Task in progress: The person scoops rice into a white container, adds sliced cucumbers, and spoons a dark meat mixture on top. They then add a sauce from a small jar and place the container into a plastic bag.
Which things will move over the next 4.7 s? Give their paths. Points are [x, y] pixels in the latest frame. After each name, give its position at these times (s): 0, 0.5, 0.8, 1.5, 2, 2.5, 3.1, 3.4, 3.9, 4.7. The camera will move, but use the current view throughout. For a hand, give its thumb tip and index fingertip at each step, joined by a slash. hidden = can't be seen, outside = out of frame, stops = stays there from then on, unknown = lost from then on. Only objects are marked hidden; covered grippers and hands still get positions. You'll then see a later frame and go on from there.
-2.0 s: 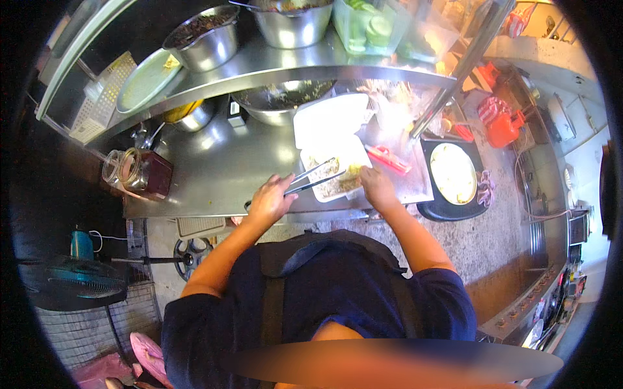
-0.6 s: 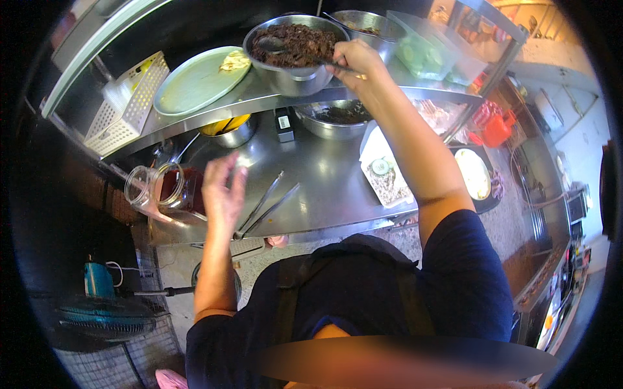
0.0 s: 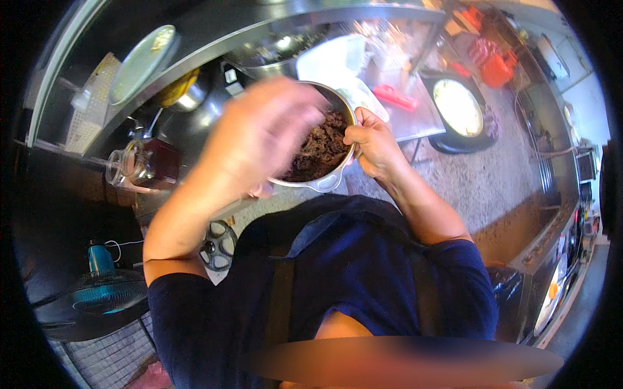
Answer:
steel pot of dark meat: [313, 138] [380, 176] [376, 185] [372, 180] [377, 169] [375, 167] [373, 171] [372, 171] [373, 165] [377, 166]
metal serving spoon: [281, 110] [348, 187] [359, 159] [350, 192] [341, 149] [325, 112] [342, 169] [344, 182] [340, 145] [319, 107]
left hand: [308, 117]/[312, 111] [336, 187]/[331, 190] [331, 160]/[345, 149] [333, 190]/[347, 191] [327, 153]/[339, 148] [305, 126]/[317, 115] [329, 182]/[342, 177] [335, 181]/[345, 180] [322, 146]/[334, 143] [299, 120]/[315, 110]
right hand: [345, 133]/[358, 128] [407, 184]/[418, 180] [403, 188]/[411, 184] [397, 192]/[408, 187] [402, 183]/[411, 178] stops

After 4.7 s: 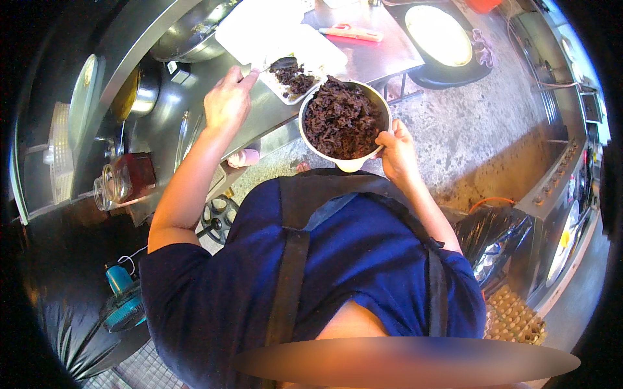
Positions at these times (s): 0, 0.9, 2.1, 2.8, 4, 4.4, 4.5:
metal serving spoon: [263, 70] [329, 137] [264, 61] [271, 79] [256, 70] [262, 73] [265, 72]
left hand: [243, 91]/[260, 75] [308, 140]/[318, 136] [250, 79]/[257, 66] [256, 103]/[264, 89] [239, 91]/[250, 80] [246, 95]/[254, 82] [248, 90]/[256, 78]

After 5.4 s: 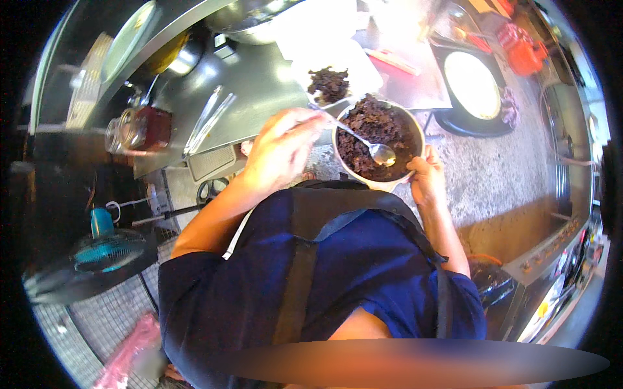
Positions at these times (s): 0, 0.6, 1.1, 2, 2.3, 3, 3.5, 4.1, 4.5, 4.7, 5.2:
metal tongs: [208, 122] [208, 122] [208, 122] [208, 122] [208, 122] [211, 115] [220, 103] [193, 108] stops
white clamshell food container: [326, 53] [326, 53] [326, 53] [348, 77] [350, 76] [330, 70] stops
steel pot of dark meat: [379, 141] [147, 23] [148, 9] [136, 16] stops
metal serving spoon: [350, 131] outside hidden hidden hidden hidden hidden outside stops
left hand: [312, 135]/[329, 120] [185, 147]/[186, 134] [214, 101]/[219, 91] [353, 72]/[350, 46] [349, 78]/[348, 48] [208, 133]/[203, 119] [220, 119]/[217, 107] [71, 87]/[73, 85] [88, 67]/[88, 68] [96, 78]/[94, 83] [63, 99]/[65, 90]
right hand: [409, 162]/[419, 156] outside outside [366, 102]/[363, 96] [361, 105]/[361, 101] [315, 112]/[332, 110] [221, 119]/[225, 116] [215, 100]/[215, 96] [220, 101]/[219, 97] [223, 96]/[225, 92] [153, 97]/[149, 86]

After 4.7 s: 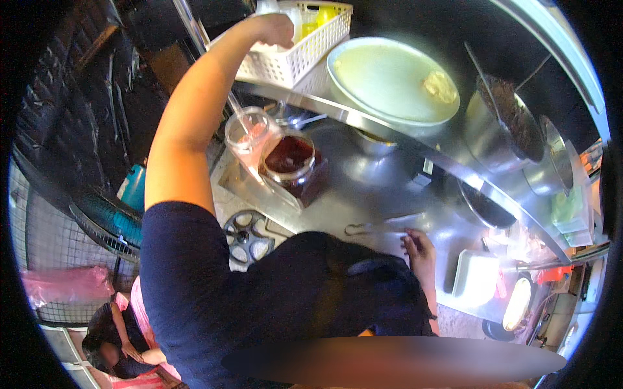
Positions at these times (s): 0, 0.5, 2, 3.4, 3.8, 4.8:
small clear plastic sauce cup: hidden hidden [316, 169] [374, 221] [383, 230] [300, 127]
small metal sauce ladle: hidden hidden [270, 144] [276, 163] [281, 141] [267, 140]
left hand: [289, 43]/[278, 41] [268, 20]/[274, 12] [263, 122]/[256, 126] [269, 162]/[266, 158] [290, 155]/[284, 152] [272, 134]/[264, 130]
right hand: [406, 238]/[406, 231] [382, 200]/[385, 179] [323, 177]/[319, 164] [380, 236]/[382, 217] [388, 245]/[389, 223] [310, 130]/[299, 114]

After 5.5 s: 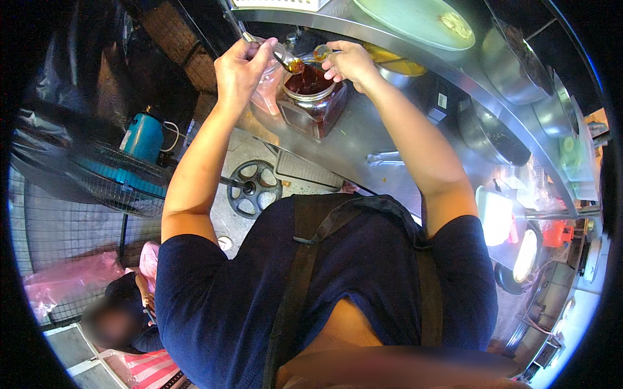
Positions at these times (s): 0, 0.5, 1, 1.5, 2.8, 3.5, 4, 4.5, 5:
small clear plastic sauce cup: [322, 53] [306, 64] [382, 104] [442, 203] [454, 212] [450, 206] [485, 210] hidden hidden
small metal sauce ladle: [275, 55] [295, 72] [298, 84] hidden hidden hidden hidden hidden hidden
left hand: [273, 45]/[268, 45] [295, 99]/[299, 90] [303, 82]/[297, 80] [326, 147]/[308, 135] [441, 214]/[454, 219] [449, 203]/[449, 199] [488, 204]/[487, 202] [534, 205]/[523, 219] [433, 319]/[431, 311]
right hand: [332, 58]/[328, 47] [315, 58]/[311, 57] [393, 108]/[386, 95] [442, 212]/[446, 198] [448, 217]/[452, 209] [455, 210]/[449, 207] [492, 220]/[487, 212] [471, 300]/[472, 296] [378, 329]/[374, 328]

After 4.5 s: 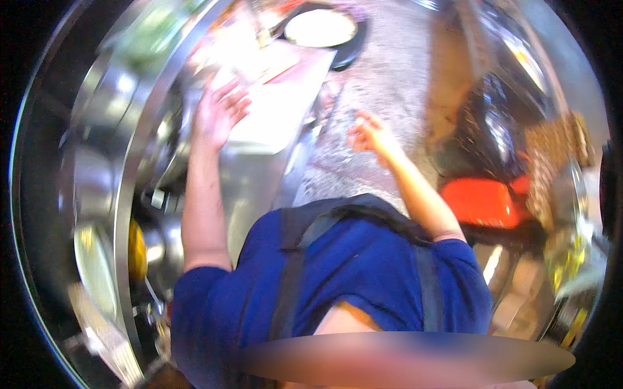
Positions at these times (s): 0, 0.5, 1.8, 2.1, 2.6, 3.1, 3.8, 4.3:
white plastic bag: hidden [602, 166] hidden hidden [578, 112] [520, 86] [491, 69] [482, 84]
left hand: [208, 83]/[236, 85] [393, 148]/[384, 150] [602, 157]/[601, 155] unknown
right hand: [356, 122]/[353, 116] [415, 197]/[415, 200] [547, 166]/[553, 165] [562, 164]/[568, 161] [581, 130]/[595, 149] [526, 77]/[516, 73] [509, 71]/[511, 74] [496, 106]/[505, 93]

